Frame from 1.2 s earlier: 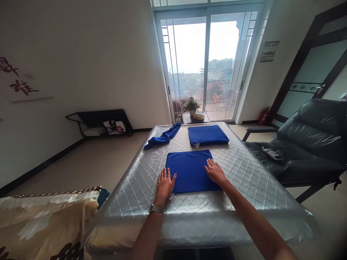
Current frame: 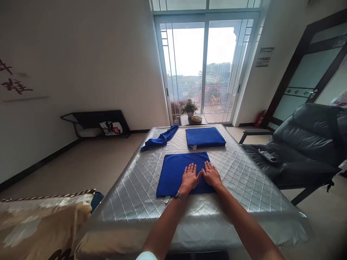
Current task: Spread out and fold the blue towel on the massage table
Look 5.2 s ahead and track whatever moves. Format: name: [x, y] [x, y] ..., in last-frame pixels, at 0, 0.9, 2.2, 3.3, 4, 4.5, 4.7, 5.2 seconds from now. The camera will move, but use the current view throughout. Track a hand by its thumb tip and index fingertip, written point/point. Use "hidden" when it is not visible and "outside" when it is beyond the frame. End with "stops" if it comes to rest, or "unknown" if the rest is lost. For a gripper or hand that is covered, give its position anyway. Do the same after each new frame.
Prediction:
left hand: [200, 171]/[195, 165] [169, 171]/[164, 166] [205, 158]/[203, 154] [172, 159]/[165, 156] [195, 157]/[191, 153] [174, 158]/[169, 154] [174, 156]/[169, 153] [205, 158]/[202, 154]
right hand: [203, 169]/[205, 162] [201, 162]/[204, 158] [203, 162]/[203, 155] stops

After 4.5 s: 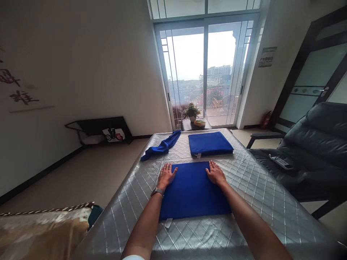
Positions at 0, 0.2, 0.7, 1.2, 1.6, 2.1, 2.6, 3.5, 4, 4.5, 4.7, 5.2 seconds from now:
left hand: [176, 169]/[171, 164] [176, 167]/[171, 163] [212, 169]/[208, 163] [180, 168]/[175, 164] [179, 169]/[172, 164] [180, 168]/[175, 162] [212, 171]/[210, 165] [177, 177]/[171, 170] [179, 176]/[172, 169] [210, 182]/[205, 174] [193, 183]/[188, 174] [177, 186]/[169, 178]
right hand: [207, 169]/[210, 162] [207, 169]/[210, 162] [208, 170]/[210, 162] [207, 169]/[210, 162] [207, 170]/[210, 162] [206, 172]/[210, 165] [210, 174]/[210, 165] [207, 172]/[209, 164] [208, 179]/[210, 170] [208, 179]/[210, 171] [207, 179]/[210, 170] [210, 181]/[211, 172]

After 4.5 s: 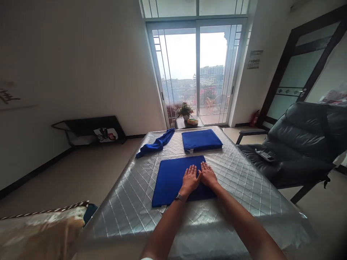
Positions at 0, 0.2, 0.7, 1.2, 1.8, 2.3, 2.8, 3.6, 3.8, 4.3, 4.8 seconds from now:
left hand: [200, 173]/[196, 166] [186, 174]/[181, 168] [171, 178]/[164, 172] [180, 178]/[173, 171] [189, 184]/[184, 175] [171, 191]/[166, 180] [185, 192]/[179, 180] [170, 195]/[164, 185] [171, 196]/[163, 185] [172, 196]/[162, 185] [196, 184]/[190, 175]
right hand: [199, 171]/[201, 164] [199, 170]/[201, 163] [201, 172]/[202, 164] [200, 180]/[203, 171] [201, 180]/[204, 171] [203, 183]/[204, 174] [203, 191]/[205, 181] [203, 192]/[206, 181] [203, 191]/[206, 181] [201, 182]/[203, 173] [201, 182]/[203, 173]

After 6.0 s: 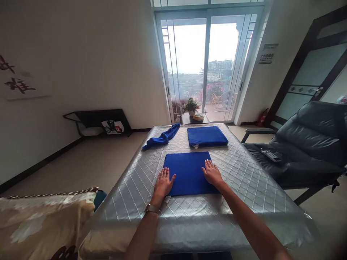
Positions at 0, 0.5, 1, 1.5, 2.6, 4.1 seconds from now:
left hand: [175, 175]/[168, 168] [174, 176]/[168, 169] [199, 172]/[194, 165] [202, 169]/[197, 162] [171, 165]/[166, 162] [200, 159]/[197, 154]
right hand: [203, 169]/[206, 162] [203, 167]/[206, 161] [203, 168]/[206, 161] [203, 168]/[206, 161] [201, 158]/[204, 153] [202, 158]/[204, 153]

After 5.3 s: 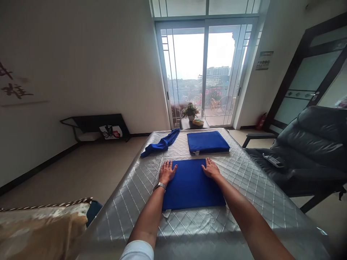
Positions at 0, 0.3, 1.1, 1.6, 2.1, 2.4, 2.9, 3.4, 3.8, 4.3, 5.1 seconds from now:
left hand: [176, 166]/[172, 161] [176, 166]/[172, 161] [211, 165]/[210, 160] [197, 164]/[192, 159] [177, 165]/[171, 161] [177, 165]/[171, 161] [177, 165]/[171, 160] [181, 162]/[175, 157] [210, 170]/[206, 164] [185, 170]/[181, 165] [175, 171]/[169, 166]
right hand: [202, 165]/[207, 159] [204, 165]/[207, 159] [208, 168]/[207, 160] [204, 165]/[208, 159] [204, 165]/[207, 159] [204, 165]/[207, 159] [204, 169]/[206, 162] [204, 170]/[206, 163] [206, 172]/[205, 164] [204, 170]/[206, 163] [202, 165]/[204, 158]

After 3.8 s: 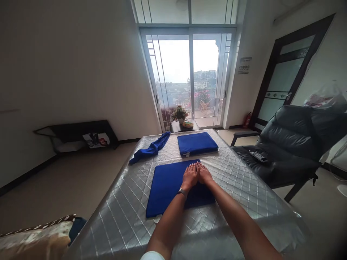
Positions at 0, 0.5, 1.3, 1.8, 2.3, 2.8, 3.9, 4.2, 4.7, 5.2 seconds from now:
left hand: [200, 170]/[196, 164] [176, 173]/[172, 168] [166, 175]/[159, 170] [165, 174]/[158, 170] [202, 164]/[201, 160] [196, 163]/[192, 160] [167, 168]/[161, 165] [167, 168]/[161, 164] [198, 170]/[194, 164] [176, 173]/[171, 169]
right hand: [196, 172]/[195, 164] [194, 170]/[196, 163] [192, 165]/[194, 159] [192, 165]/[195, 159] [194, 169]/[194, 161] [194, 167]/[195, 160] [193, 167]/[194, 160] [194, 171]/[195, 164] stops

